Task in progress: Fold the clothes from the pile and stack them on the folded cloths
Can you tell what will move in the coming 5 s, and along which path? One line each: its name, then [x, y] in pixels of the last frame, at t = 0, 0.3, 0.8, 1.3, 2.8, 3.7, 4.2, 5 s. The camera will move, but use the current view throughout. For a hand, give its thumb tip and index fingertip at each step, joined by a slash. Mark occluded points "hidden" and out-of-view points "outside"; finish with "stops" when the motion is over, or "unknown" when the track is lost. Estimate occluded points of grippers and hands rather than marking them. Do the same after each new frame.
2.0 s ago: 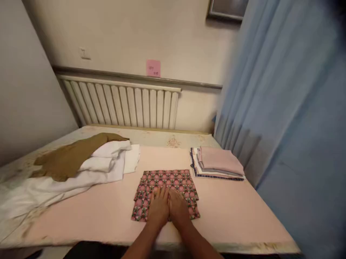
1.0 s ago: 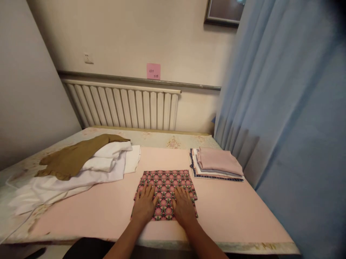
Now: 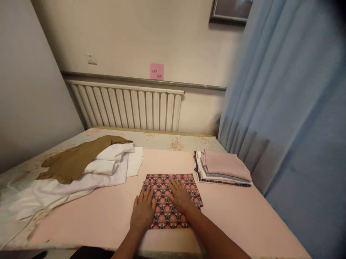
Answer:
left hand: [154, 201]/[153, 190] [153, 200]/[153, 190] [172, 185]/[175, 176] [167, 184]/[168, 176] [155, 186]/[154, 178] [172, 186]/[174, 177] [171, 186]/[173, 176] [166, 185]/[165, 176]
right hand: [168, 194]/[168, 184] [173, 186]/[175, 178] stops

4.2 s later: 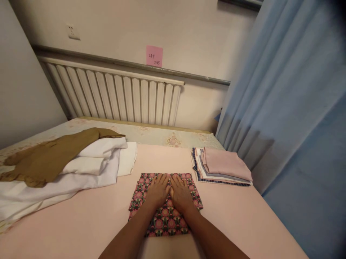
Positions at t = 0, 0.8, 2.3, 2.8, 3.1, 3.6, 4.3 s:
left hand: [169, 186]/[170, 176] [162, 186]/[162, 175] [146, 204]/[145, 191] [146, 203]/[145, 191] [168, 204]/[170, 192] [172, 211]/[172, 196] [154, 212]/[152, 197]
right hand: [171, 188]/[170, 178] [170, 187]/[172, 177] [171, 207]/[172, 193] [174, 210]/[175, 196] [175, 210]/[175, 197] stops

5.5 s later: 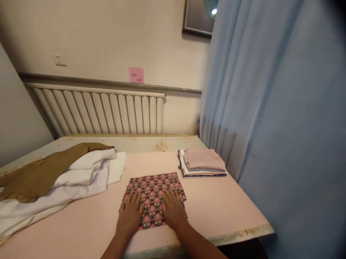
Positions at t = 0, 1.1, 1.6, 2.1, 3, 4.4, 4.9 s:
left hand: [143, 205]/[141, 194] [135, 207]/[136, 196] stops

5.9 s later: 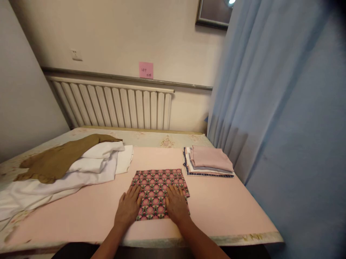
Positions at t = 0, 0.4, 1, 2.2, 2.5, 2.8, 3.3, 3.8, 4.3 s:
left hand: [140, 197]/[141, 188] [140, 197]/[141, 187] [140, 197]/[141, 188] [141, 196]/[141, 187] [141, 197]/[141, 188] [140, 196]/[140, 187] [163, 196]/[164, 188] stops

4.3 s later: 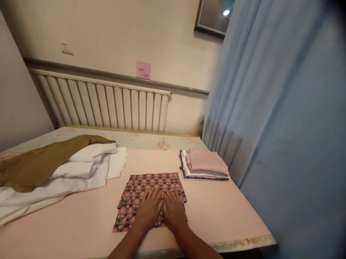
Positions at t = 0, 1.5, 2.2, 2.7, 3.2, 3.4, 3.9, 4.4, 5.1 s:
left hand: [160, 203]/[162, 192] [147, 201]/[150, 191] stops

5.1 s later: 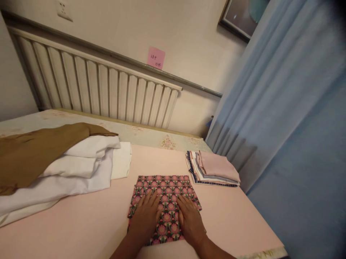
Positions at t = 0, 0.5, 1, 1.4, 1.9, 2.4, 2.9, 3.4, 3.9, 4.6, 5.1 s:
right hand: [183, 211]/[176, 199] [183, 211]/[176, 199] [183, 211]/[176, 199] [183, 211]/[176, 199] [183, 211]/[176, 199] [176, 213]/[174, 201] [174, 215]/[173, 203] [178, 214]/[174, 204] stops

